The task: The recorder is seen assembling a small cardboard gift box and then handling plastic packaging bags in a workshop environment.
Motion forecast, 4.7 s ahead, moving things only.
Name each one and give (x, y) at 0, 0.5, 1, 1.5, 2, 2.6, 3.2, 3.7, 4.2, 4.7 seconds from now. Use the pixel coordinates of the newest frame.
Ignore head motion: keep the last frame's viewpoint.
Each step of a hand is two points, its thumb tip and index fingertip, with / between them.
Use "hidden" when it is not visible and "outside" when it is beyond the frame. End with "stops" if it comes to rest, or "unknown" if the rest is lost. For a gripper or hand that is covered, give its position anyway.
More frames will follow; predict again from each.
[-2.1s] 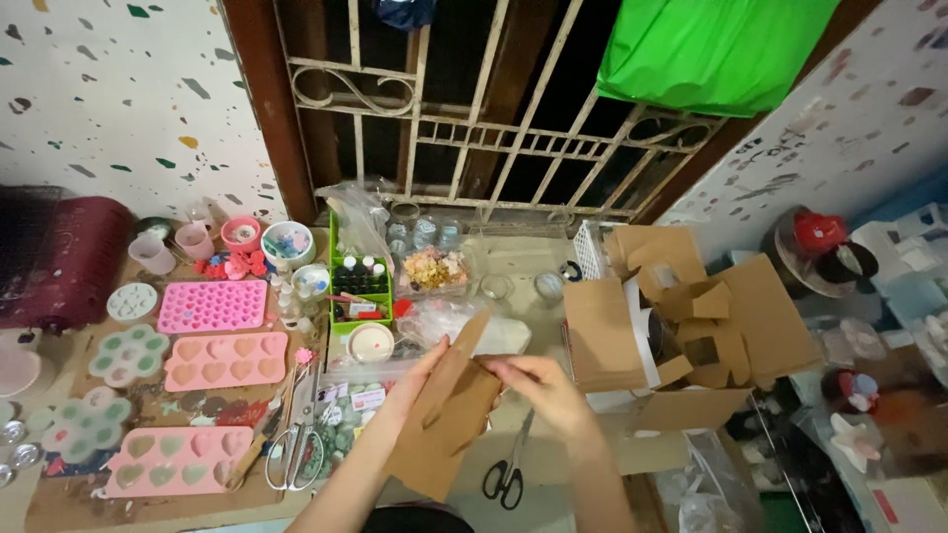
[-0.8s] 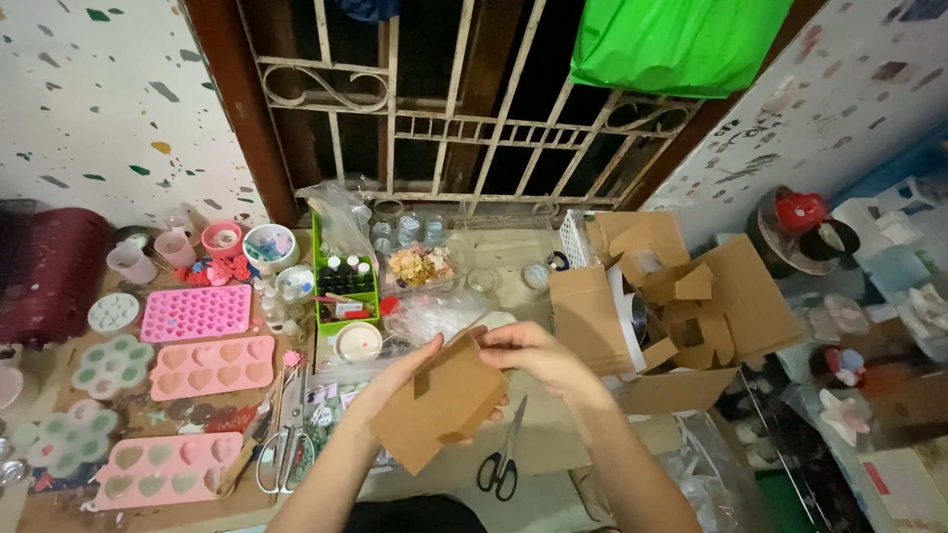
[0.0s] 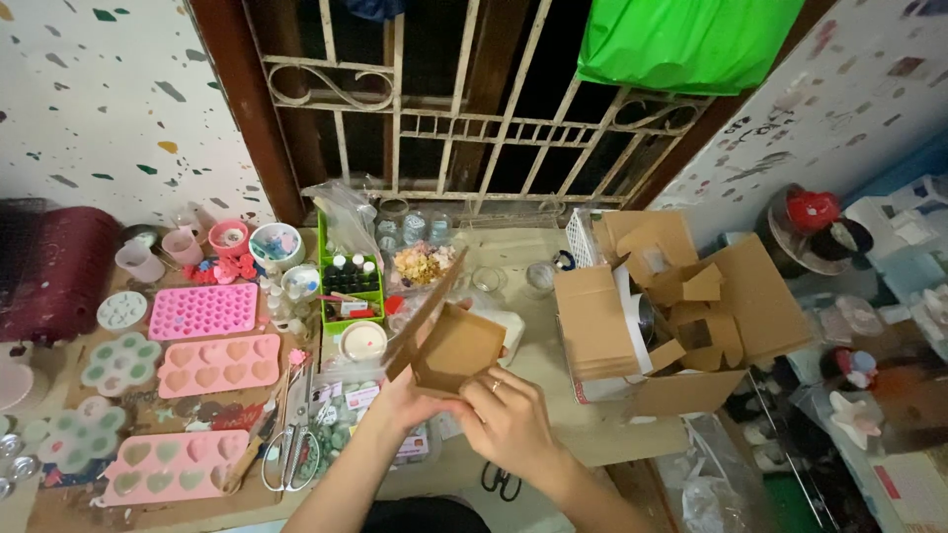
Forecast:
small kraft gift box with window lid: (449, 346) (456, 361) (447, 359) (438, 353) (444, 341) (482, 367) (471, 359) (482, 323) (491, 338) (498, 352)
left hand: (436, 347)/(458, 293) (435, 333)/(468, 327) (416, 326)/(454, 305) (403, 326)/(449, 314) (415, 328)/(446, 326) (484, 372)/(468, 308) (460, 351)/(473, 318) (469, 361)/(458, 316) (472, 374)/(469, 326) (477, 381)/(483, 335)
right hand: (449, 401)/(460, 401) (437, 423)/(430, 393) (456, 416)/(454, 390) (438, 425)/(434, 388) (465, 381)/(463, 378) (482, 374)/(487, 359) (461, 405)/(476, 374) (464, 389)/(490, 347) (463, 397)/(459, 381) (477, 409)/(461, 392)

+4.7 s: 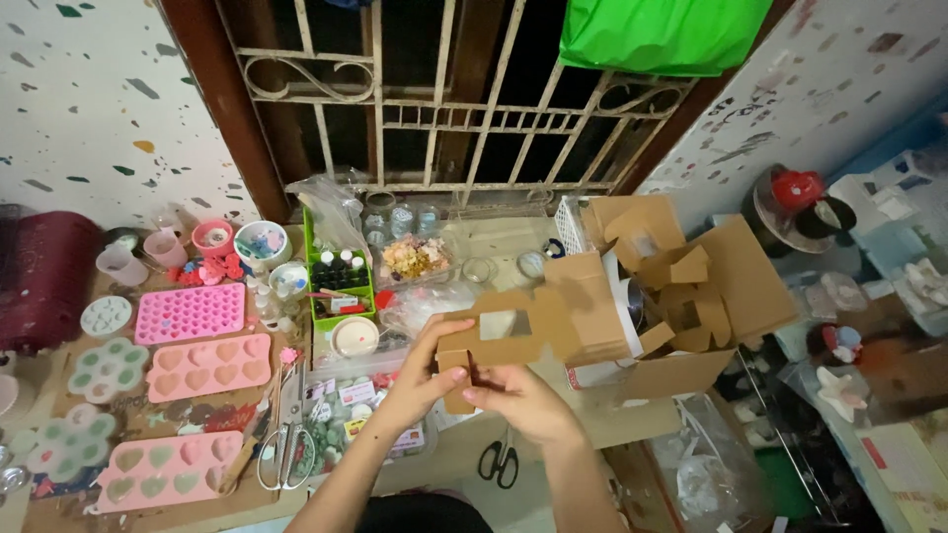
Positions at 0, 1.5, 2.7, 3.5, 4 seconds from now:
small kraft gift box with window lid: (489, 342) (482, 345) (488, 349) (510, 354) (509, 364)
left hand: (468, 372)/(473, 325) (439, 331)/(471, 329) (466, 325)/(489, 339) (489, 407)/(490, 332) (506, 439)/(496, 334)
right hand: (470, 400)/(454, 383) (472, 371)/(476, 355) (490, 420)/(529, 342) (513, 422)/(538, 352) (538, 391)/(526, 381)

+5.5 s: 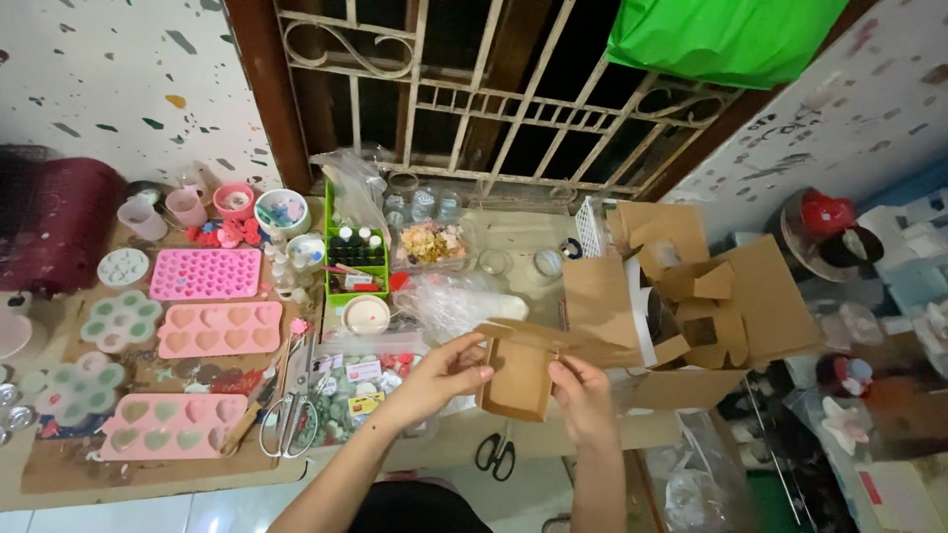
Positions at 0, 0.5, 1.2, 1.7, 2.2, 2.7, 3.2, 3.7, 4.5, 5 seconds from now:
small kraft gift box with window lid: (520, 370) (504, 367) (704, 213) (692, 256) (678, 285) hidden hidden hidden hidden hidden
left hand: (486, 373)/(494, 336) (477, 373)/(483, 336) (418, 330)/(428, 319) (379, 345)/(387, 339) (458, 348)/(464, 340) outside outside outside outside outside
right hand: (553, 369)/(546, 353) (539, 372)/(530, 362) (712, 237)/(703, 264) (707, 260)/(717, 268) (567, 532)/(560, 527) outside outside outside outside outside

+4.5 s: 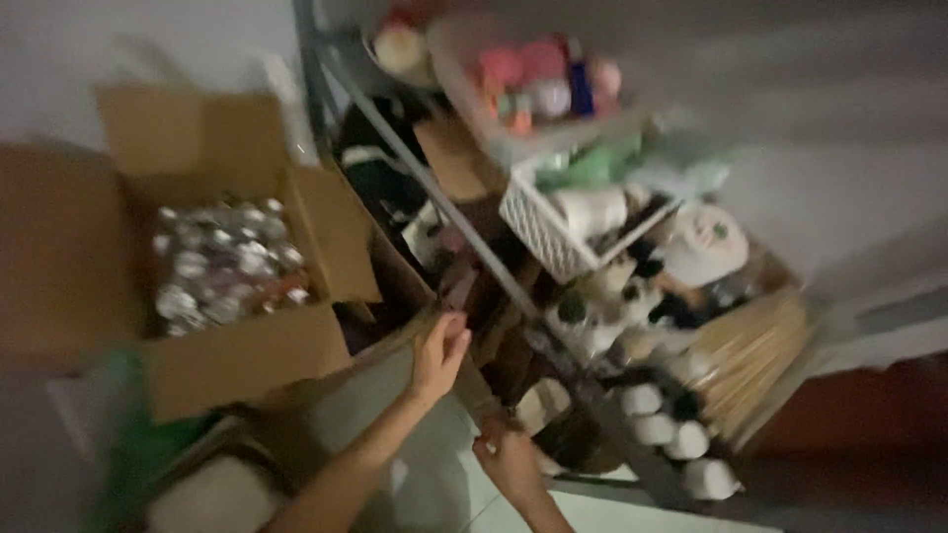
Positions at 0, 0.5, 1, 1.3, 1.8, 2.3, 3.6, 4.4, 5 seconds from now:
bundle of clear plastic packaging sleeves: (542, 403) (542, 403) (517, 303) (515, 305) (540, 329) (515, 332) (487, 346) (464, 341) (465, 338)
left hand: (467, 339)/(461, 322) (552, 358)/(561, 353) (520, 298)/(532, 287) (533, 306)/(526, 292) (558, 299)/(542, 309) (501, 317)/(501, 296) (470, 333)/(474, 310) (457, 324)/(451, 325) (449, 271)/(448, 268)
right hand: (479, 449)/(486, 451) (526, 406)/(526, 383) (547, 383)/(559, 368) (537, 386)/(555, 367) (577, 325)/(589, 322) (494, 386)/(504, 361) (519, 327)/(510, 332) (534, 307)/(521, 294) (487, 299)/(496, 298)

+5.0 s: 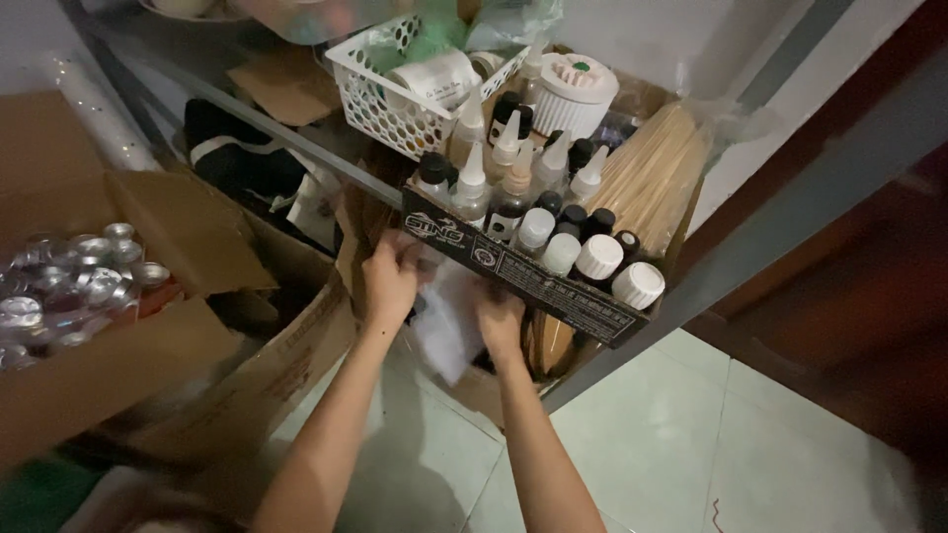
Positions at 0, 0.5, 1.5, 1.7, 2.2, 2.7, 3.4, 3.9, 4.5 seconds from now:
flat clear plastic packaging sleeve: (441, 296) (392, 276) (582, 300) (563, 305) (532, 328) (490, 307) outside hidden hidden
bundle of clear plastic packaging sleeves: (449, 329) (478, 318) hidden hidden hidden hidden hidden hidden hidden
left hand: (413, 250)/(411, 247) (358, 286)/(354, 284) (577, 322)/(577, 319) (566, 314)/(566, 317) (575, 312)/(574, 315) (475, 296)/(476, 290) outside unknown
right hand: (462, 275)/(476, 279) (424, 337)/(464, 304) (557, 282)/(599, 282) (591, 317)/(628, 318) (530, 286)/(572, 287) (499, 259)/(539, 248) (183, 17)/(194, 40) unknown

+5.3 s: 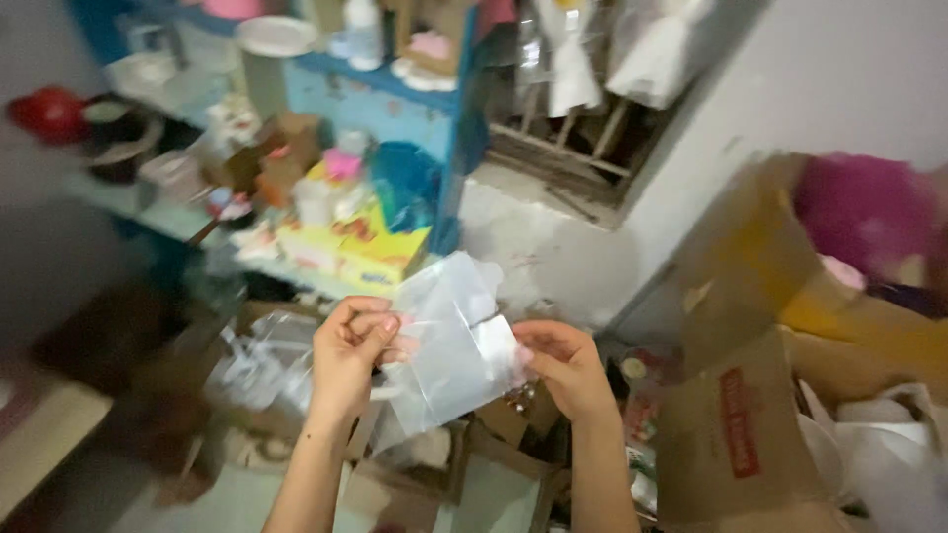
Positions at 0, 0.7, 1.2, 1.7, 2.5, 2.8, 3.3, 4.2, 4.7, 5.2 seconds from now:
flat clear plastic packaging sleeve: (444, 348) (227, 435) (38, 379) outside (35, 389) (68, 389) (68, 386) (45, 358) (30, 321) (38, 324)
left hand: (392, 318)/(381, 309) (167, 457)/(156, 446) outside outside outside (86, 415)/(12, 356) (60, 399)/(73, 394) outside (68, 418)/(63, 408) (32, 425)/(30, 420)
right hand: (520, 357)/(518, 332) (298, 365)/(302, 371) (162, 285)/(163, 269) (43, 333)/(50, 311) (53, 363)/(46, 364) (72, 382)/(71, 367) (2, 335)/(7, 299) (98, 294)/(102, 329) (92, 278)/(94, 308) (122, 287)/(129, 285)

